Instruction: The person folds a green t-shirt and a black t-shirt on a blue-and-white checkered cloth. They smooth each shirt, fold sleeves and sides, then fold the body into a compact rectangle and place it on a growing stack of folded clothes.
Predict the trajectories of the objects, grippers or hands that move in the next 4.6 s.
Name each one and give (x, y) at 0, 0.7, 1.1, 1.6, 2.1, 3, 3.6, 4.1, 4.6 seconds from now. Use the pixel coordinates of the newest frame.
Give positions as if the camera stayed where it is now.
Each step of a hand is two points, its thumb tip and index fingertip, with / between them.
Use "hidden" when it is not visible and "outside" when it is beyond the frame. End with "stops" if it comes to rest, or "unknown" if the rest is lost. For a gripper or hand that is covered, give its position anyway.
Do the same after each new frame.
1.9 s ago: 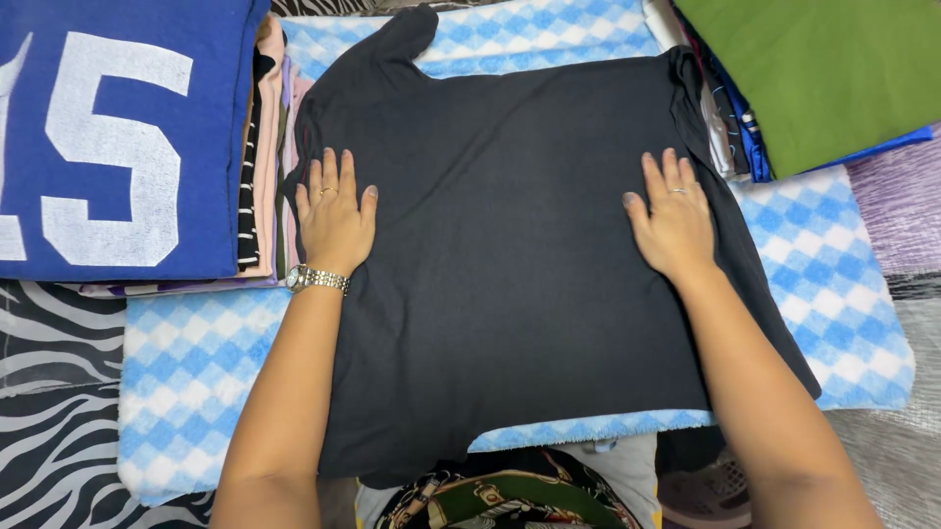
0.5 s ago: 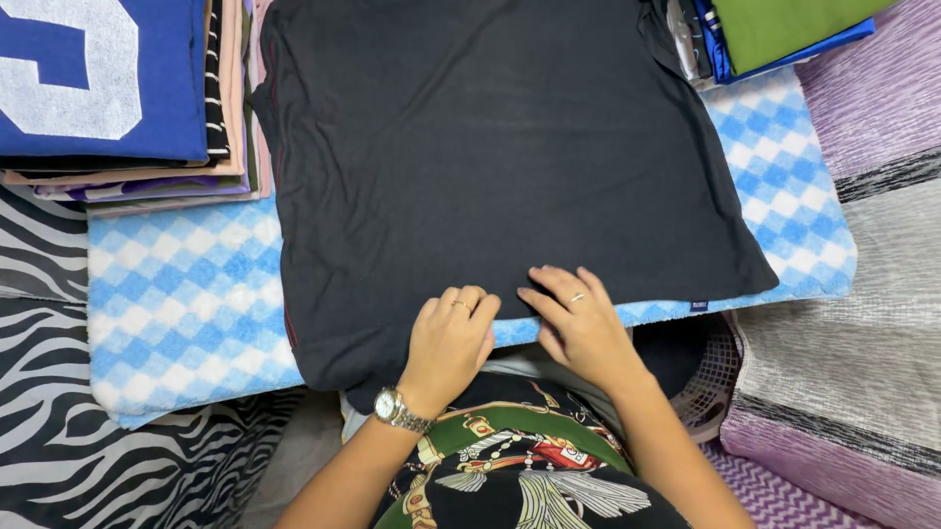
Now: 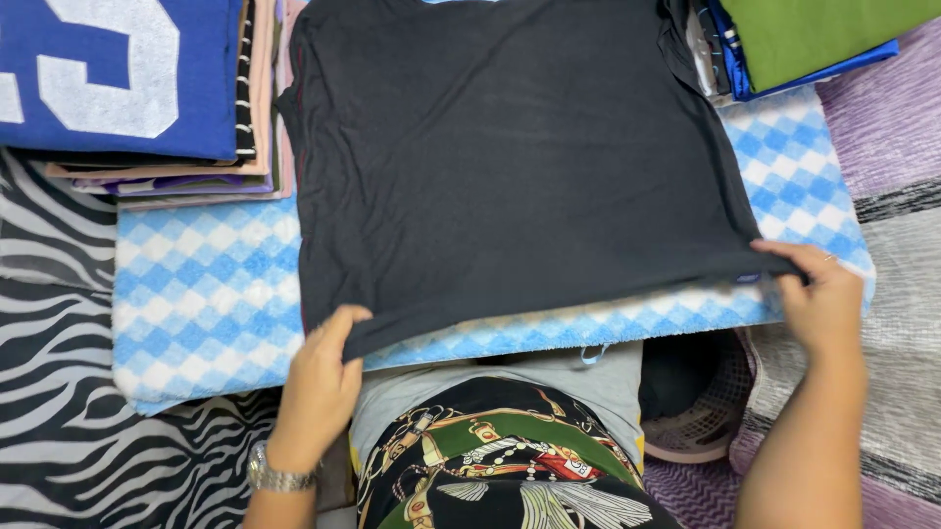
black t-shirt with printed logo: (515, 162) (512, 273) (528, 207) (539, 199) (526, 206) (530, 208) (523, 215) stops
left hand: (363, 355)/(370, 312) (207, 490)/(220, 460) (258, 234)/(224, 195) (304, 265)/(301, 269) (235, 308)/(233, 299) (256, 364)/(247, 323) (292, 352)/(257, 304) (457, 310)/(439, 257) (271, 282)/(269, 268)
right hand: (783, 276)/(761, 248) (836, 317)/(820, 314) (822, 194)/(783, 205) (768, 260)/(763, 263) (783, 250)/(772, 254) (791, 283)/(791, 288) (777, 284)/(804, 288) (521, 298)/(523, 246) (528, 299)/(530, 249)

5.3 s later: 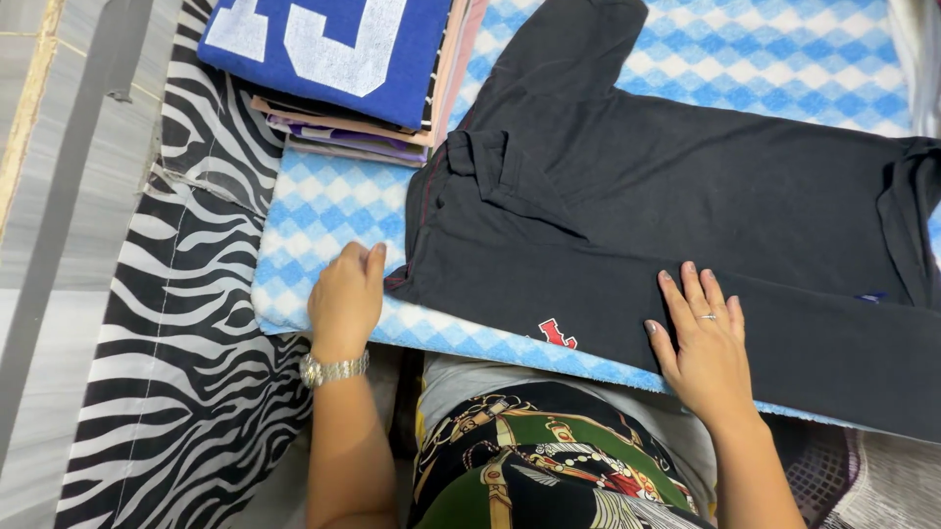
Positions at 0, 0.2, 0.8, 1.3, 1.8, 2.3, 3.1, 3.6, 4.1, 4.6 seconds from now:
black t-shirt with printed logo: (654, 228) (655, 234) (658, 236) (660, 235) (671, 236) (675, 236) (652, 238) (649, 243) (667, 239) (666, 230)
left hand: (381, 248)/(368, 265) (391, 288)/(371, 286) (400, 288)/(398, 286) (475, 257)/(484, 233) (468, 252)/(442, 216) (437, 265)/(419, 265) (512, 226)/(510, 189) (539, 231)/(523, 179) (461, 183)/(519, 185) (459, 276)/(451, 229)
right hand: (649, 324)/(663, 277) (608, 337)/(610, 302) (519, 326)/(515, 315) (514, 229)/(513, 191) (561, 118)/(570, 96) (521, 146)/(539, 138) (580, 141)/(586, 125) (584, 162)/(597, 138) (558, 272)/(533, 266) (566, 317)/(550, 301)

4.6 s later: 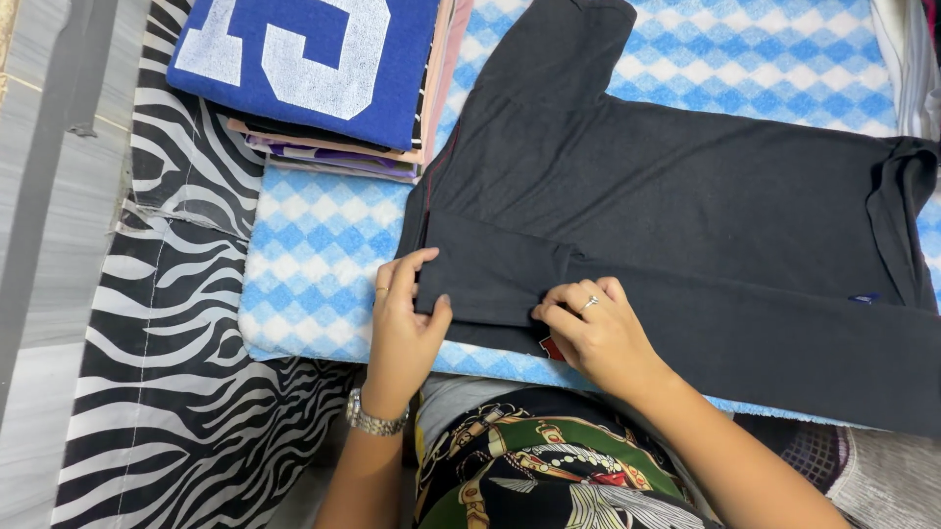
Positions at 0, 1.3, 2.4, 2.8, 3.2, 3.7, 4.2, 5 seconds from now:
black t-shirt with printed logo: (647, 250) (676, 247) (676, 247) (644, 255) (633, 257) (650, 255) (663, 255) (657, 311)
left hand: (442, 296)/(432, 249) (508, 293)/(485, 229) (581, 337)/(590, 268) (580, 136)/(590, 100) (474, 68)/(461, 66) (491, 32)/(491, 42) (462, 22)/(463, 43) (392, 272)/(389, 268)
right hand: (552, 334)/(535, 319) (701, 316)/(736, 266) (858, 349)/(880, 328) (819, 204)/(852, 199) outside/(929, 208) (917, 204)/(902, 209) outside outside/(928, 380)

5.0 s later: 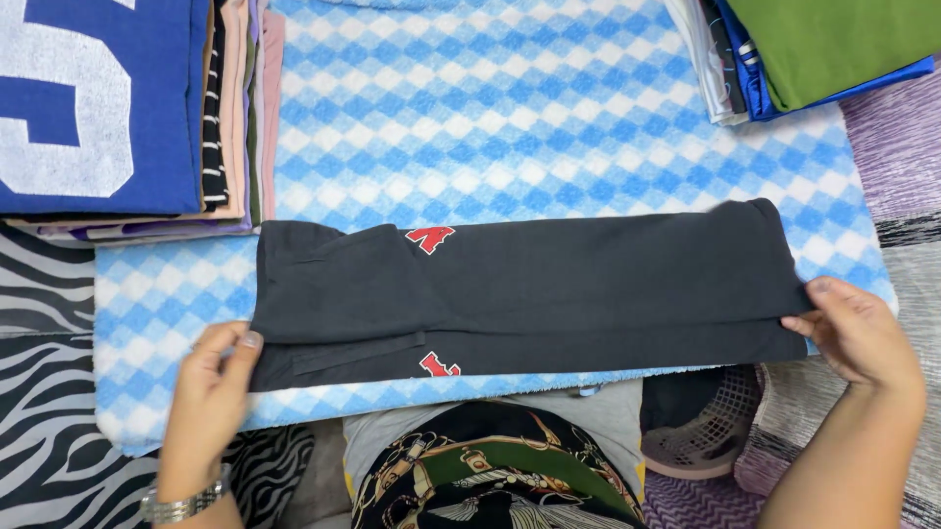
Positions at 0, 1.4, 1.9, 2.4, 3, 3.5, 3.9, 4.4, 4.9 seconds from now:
black t-shirt with printed logo: (529, 297) (514, 307) (520, 307) (508, 306) (531, 310) (517, 306) (511, 305) (527, 313) (526, 307)
left hand: (262, 332)/(263, 326) (323, 264)/(295, 232) (271, 324)/(265, 317) (266, 336)/(258, 328) (271, 245)/(258, 248) (285, 315)/(263, 306) (316, 459)/(325, 425) (284, 303)/(256, 281) (287, 332)/(247, 299)
right hand: (814, 280)/(799, 286) (729, 226)/(763, 221) (376, 275)/(391, 235) (402, 327)/(409, 297) (426, 246)/(434, 241) (387, 313)/(416, 302) (424, 447)/(388, 440) (398, 295)/(416, 254) (419, 365)/(423, 328)

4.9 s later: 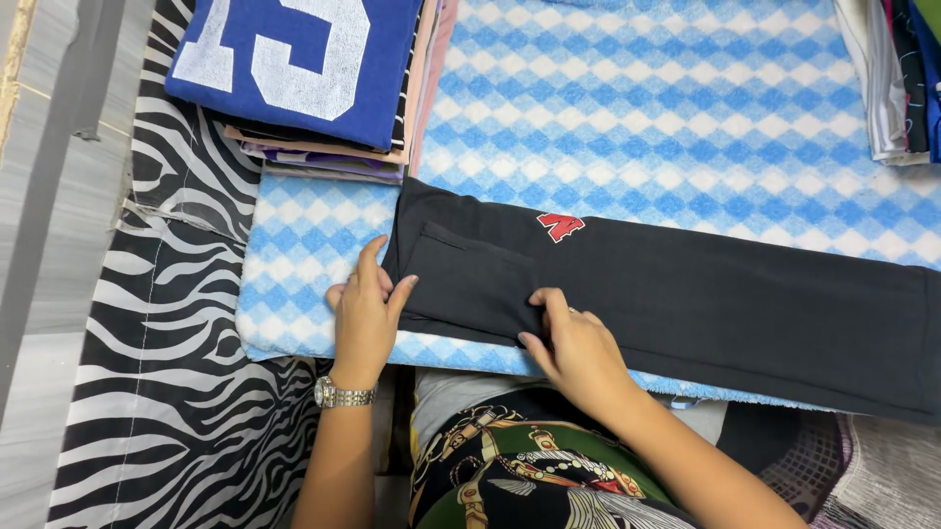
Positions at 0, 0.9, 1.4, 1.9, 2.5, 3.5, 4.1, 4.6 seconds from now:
black t-shirt with printed logo: (650, 301) (651, 298) (674, 301) (744, 312) (758, 329) (630, 269) (622, 265) (635, 268)
left hand: (409, 276)/(382, 238) (381, 286)/(342, 284) (493, 311)/(484, 294) (512, 332)/(504, 304) (566, 321)/(563, 288) (501, 211)/(489, 188) (527, 202)/(507, 203) (585, 240)/(571, 189)
right hand: (524, 334)/(536, 300) (463, 315)/(462, 265) (440, 257)/(441, 243) (713, 308)/(700, 243) (916, 348)/outside (780, 246)/(826, 227) (777, 204)/(784, 218) (626, 242)/(652, 200)

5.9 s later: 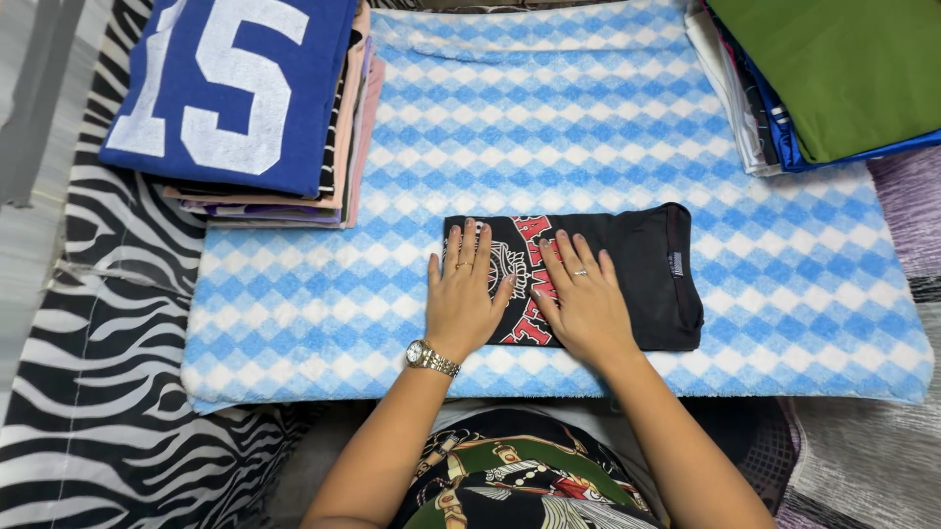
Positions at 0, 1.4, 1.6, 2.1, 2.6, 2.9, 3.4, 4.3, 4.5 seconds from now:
black t-shirt with printed logo: (573, 281) (610, 288) (618, 287) (894, 156) outside (844, 48) (864, 63) hidden hidden
left hand: (511, 277)/(483, 229) (504, 317)/(529, 253) (575, 368)/(588, 299) (530, 304)/(510, 245) (524, 301)/(499, 254) (522, 303)/(500, 252) (525, 296)/(503, 242) (671, 400)/(709, 352) (677, 400)/(714, 353)
right hand: (536, 292)/(547, 243) (581, 365)/(566, 318) (581, 297)/(557, 293) outside/(928, 91) outside (912, 115)/(880, 86) (869, 237)/(859, 204) (665, 471)/(661, 450) (687, 450)/(679, 448)

